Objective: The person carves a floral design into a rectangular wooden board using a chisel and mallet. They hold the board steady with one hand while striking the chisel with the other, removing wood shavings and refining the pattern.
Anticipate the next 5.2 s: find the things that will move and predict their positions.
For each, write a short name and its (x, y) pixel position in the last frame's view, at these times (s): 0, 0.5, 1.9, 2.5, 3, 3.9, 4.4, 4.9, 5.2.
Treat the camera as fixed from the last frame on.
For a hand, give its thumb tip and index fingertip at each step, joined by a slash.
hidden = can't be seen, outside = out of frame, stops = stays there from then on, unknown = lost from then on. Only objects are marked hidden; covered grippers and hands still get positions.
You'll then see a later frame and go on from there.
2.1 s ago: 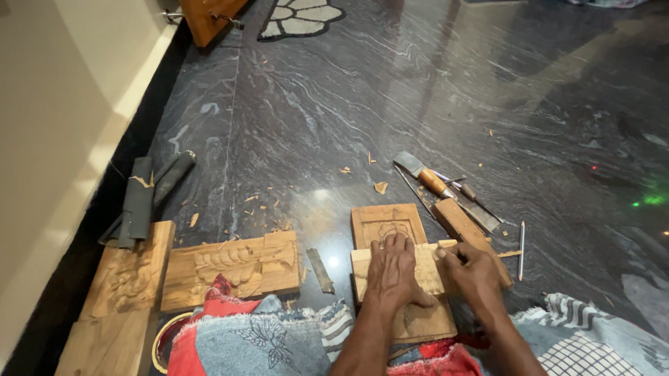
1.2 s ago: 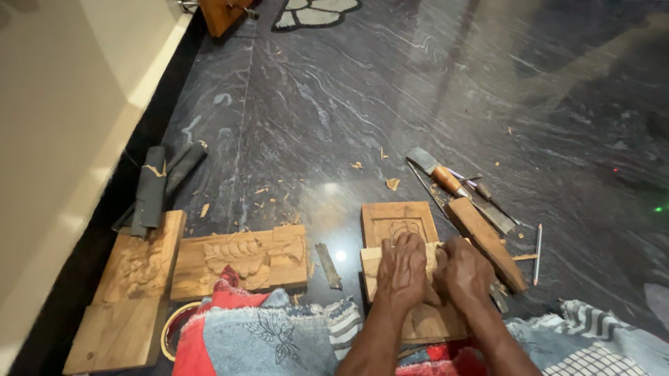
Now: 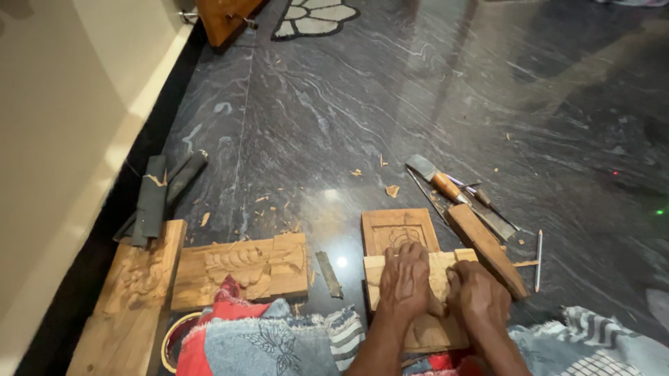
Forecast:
small folded piece of sandpaper: (452, 277) (440, 254) (442, 258) (446, 265) (483, 270) (454, 258) (447, 275) (440, 260) (441, 265)
left hand: (430, 269)/(423, 256) (439, 291)/(423, 260) (441, 295)/(423, 263) (431, 265)/(426, 257) (447, 307)/(423, 255) (446, 309)/(420, 251) (428, 267)/(423, 258) (433, 305)/(418, 258) (438, 302)/(422, 261)
right hand: (443, 260)/(449, 257) (443, 258)/(448, 251) (443, 255)/(450, 255) (441, 260)/(446, 266) (483, 251)/(480, 258) (452, 256)/(456, 256) (443, 275)/(444, 269) (447, 271)/(444, 266) (441, 270)/(441, 266)

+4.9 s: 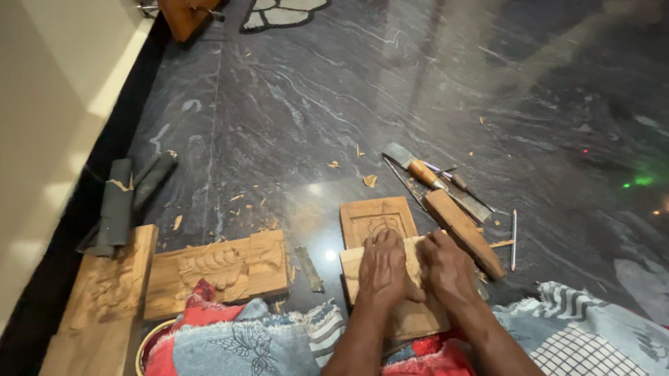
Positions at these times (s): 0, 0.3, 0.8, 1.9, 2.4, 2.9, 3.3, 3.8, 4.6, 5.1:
small folded piece of sandpaper: (422, 252) (424, 256) (420, 248) (465, 253) (431, 270) (431, 262) (424, 253) (444, 224) (444, 286) (438, 279)
left hand: (418, 297)/(401, 251) (423, 293)/(405, 253) (419, 293)/(398, 242) (430, 298)/(407, 248) (417, 288)/(402, 253) (404, 254)/(401, 245) (403, 255)/(400, 253) (425, 293)/(407, 248) (427, 282)/(410, 243) (409, 255)/(405, 239)
right hand: (430, 262)/(427, 258) (424, 262)/(424, 257) (423, 259)/(424, 256) (471, 247)/(462, 251) (431, 283)/(431, 270) (431, 270)/(432, 265) (431, 259)/(433, 261) (439, 225)/(437, 225) (438, 281)/(439, 277) (439, 286)/(437, 282)

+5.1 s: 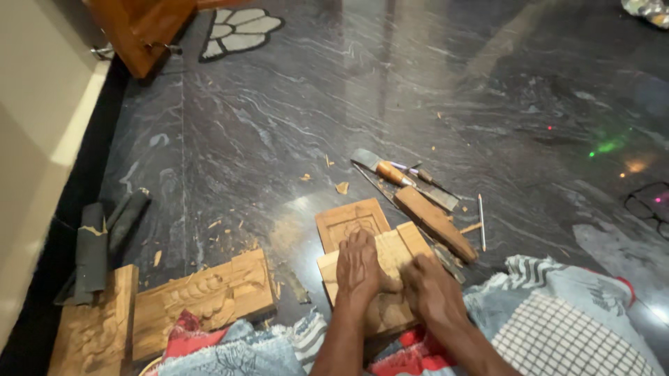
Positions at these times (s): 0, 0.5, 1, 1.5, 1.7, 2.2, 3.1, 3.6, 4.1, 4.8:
small folded piece of sandpaper: (406, 272) (399, 263) (408, 271) (409, 277) (405, 276) (402, 263) (408, 268) (408, 267) (401, 260) (413, 224)
left hand: (379, 253)/(373, 238) (397, 285)/(374, 243) (398, 287)/(376, 243) (396, 283)/(376, 244) (397, 288)/(374, 243) (392, 280)/(373, 247) (397, 286)/(373, 244) (394, 289)/(371, 247) stops
right hand: (408, 278)/(405, 275) (408, 279)/(406, 276) (408, 283)/(408, 278) (405, 283)/(403, 275) (406, 286)/(404, 278) (410, 276)/(406, 268) (401, 263)/(405, 262) (406, 268)/(404, 263) (403, 260)/(404, 257) (409, 222)/(410, 219)

